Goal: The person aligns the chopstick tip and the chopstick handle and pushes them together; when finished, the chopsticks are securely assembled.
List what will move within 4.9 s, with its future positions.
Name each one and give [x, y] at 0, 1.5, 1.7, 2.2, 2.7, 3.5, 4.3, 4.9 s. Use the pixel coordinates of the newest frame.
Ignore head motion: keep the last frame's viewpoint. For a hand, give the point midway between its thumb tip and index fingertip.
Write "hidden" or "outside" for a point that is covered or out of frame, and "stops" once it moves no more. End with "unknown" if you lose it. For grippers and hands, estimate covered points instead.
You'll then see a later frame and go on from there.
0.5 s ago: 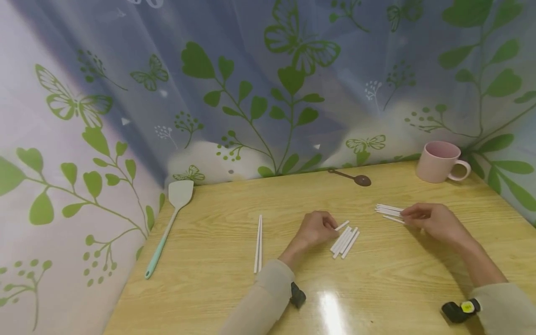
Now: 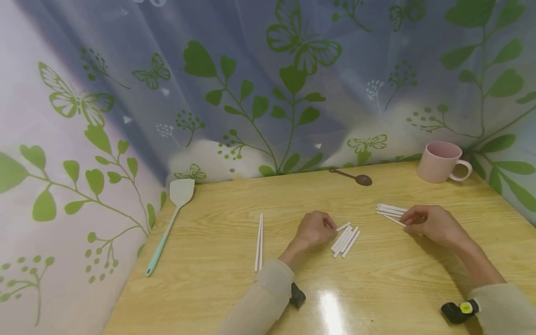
white chopstick handle: [342, 227] [317, 217] [309, 221] [298, 227] [292, 229] [283, 233] [283, 232] [288, 235]
white chopstick tip: [396, 221] [372, 206] [373, 207] [351, 216] [338, 217] [330, 220] [326, 218] [325, 214]
left hand: [331, 229] [313, 214] [307, 216] [300, 223] [295, 226] [290, 228] [290, 227] [282, 234]
right hand: [395, 222] [370, 204] [364, 205] [343, 214] [328, 216] [320, 219] [318, 218] [321, 210]

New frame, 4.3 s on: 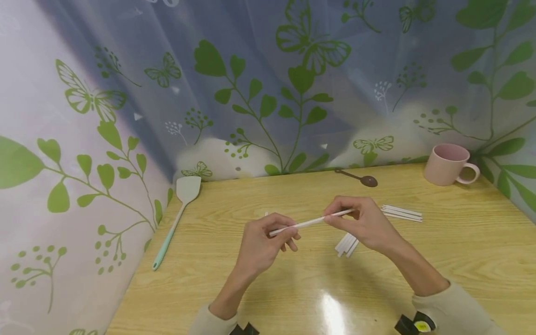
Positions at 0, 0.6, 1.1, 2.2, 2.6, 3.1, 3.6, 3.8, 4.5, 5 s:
white chopstick handle: [291, 228] [301, 231] [297, 245] [289, 254] [286, 253] [284, 253] [279, 250] stops
white chopstick tip: [332, 216] [334, 212] [315, 218] [288, 223] [284, 224] [281, 226] [277, 226] stops
left hand: [295, 225] [287, 232] [280, 251] [279, 258] [277, 255] [275, 254] [274, 256] [274, 256] [289, 231] [313, 220]
right hand: [323, 216] [327, 209] [310, 210] [284, 210] [280, 212] [280, 213] [279, 215] [281, 214] [320, 206] [353, 205]

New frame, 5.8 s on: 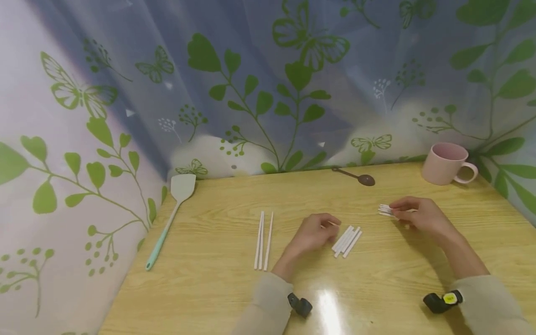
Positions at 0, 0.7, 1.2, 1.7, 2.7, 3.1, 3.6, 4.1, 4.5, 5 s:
white chopstick handle: [342, 238] [342, 238] [345, 238] [339, 233] [337, 232] [333, 219] [316, 210] [300, 213] [297, 219] [292, 223]
white chopstick tip: [386, 214] [386, 214] [386, 214] [392, 216] [386, 225] [396, 214] [375, 199] [365, 205] [352, 208] [342, 210]
left hand: [336, 223] [335, 230] [335, 233] [330, 232] [323, 231] [323, 220] [312, 210] [303, 210] [300, 213] [298, 217]
right hand: [384, 206] [390, 208] [392, 211] [391, 212] [384, 223] [385, 213] [371, 200] [355, 203] [342, 206] [331, 210]

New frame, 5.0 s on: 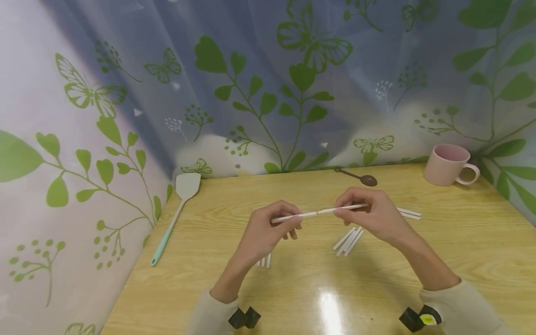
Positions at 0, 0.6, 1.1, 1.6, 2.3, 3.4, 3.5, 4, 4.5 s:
white chopstick handle: [295, 217] [295, 219] [293, 220] [293, 220] [294, 220] [288, 248] [287, 249] [280, 250] [277, 248]
white chopstick tip: [344, 208] [344, 210] [340, 212] [339, 210] [338, 210] [300, 214] [298, 214] [290, 218] [286, 219]
left hand: [300, 215] [301, 216] [300, 218] [301, 218] [301, 217] [284, 256] [283, 257] [279, 251] [279, 255]
right hand: [333, 208] [332, 211] [328, 213] [327, 211] [329, 209] [301, 201] [297, 202] [290, 205] [286, 206]

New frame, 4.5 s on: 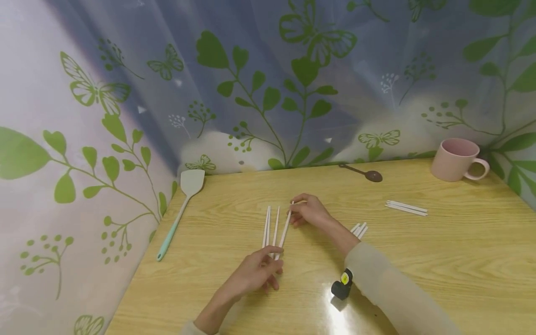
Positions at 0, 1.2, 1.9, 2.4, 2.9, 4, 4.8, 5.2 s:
white chopstick tip: [290, 215] [280, 219] stops
white chopstick handle: [355, 227] [355, 227] [355, 227] [355, 227] [347, 233] [350, 227] [350, 227] [336, 224]
left hand: [282, 251] [282, 251] [309, 227] [331, 221] [344, 228] [341, 229] [339, 227] [331, 224]
right hand: [290, 202] [286, 206] [347, 194] [385, 200] [394, 201] [396, 214] [394, 212] [385, 209]

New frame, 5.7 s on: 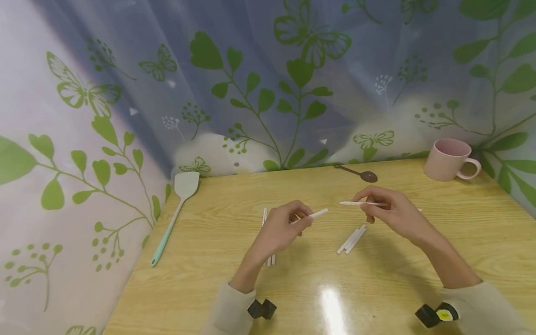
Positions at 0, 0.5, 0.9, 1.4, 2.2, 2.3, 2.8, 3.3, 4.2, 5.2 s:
white chopstick handle: [312, 216] [299, 207] [293, 204] [290, 204] [288, 207] [288, 207] [289, 208] [290, 210] [296, 209] [288, 244]
white chopstick tip: [362, 203] [344, 194] [339, 193] [338, 197] [342, 200] [343, 199] [339, 201] [338, 203] [342, 198] [303, 211]
left hand: [312, 215] [306, 205] [301, 202] [300, 202] [300, 205] [301, 205] [302, 206] [304, 208] [299, 205] [286, 254]
right hand: [353, 201] [332, 193] [327, 194] [328, 196] [328, 199] [328, 200] [322, 202] [322, 205] [330, 199] [300, 202]

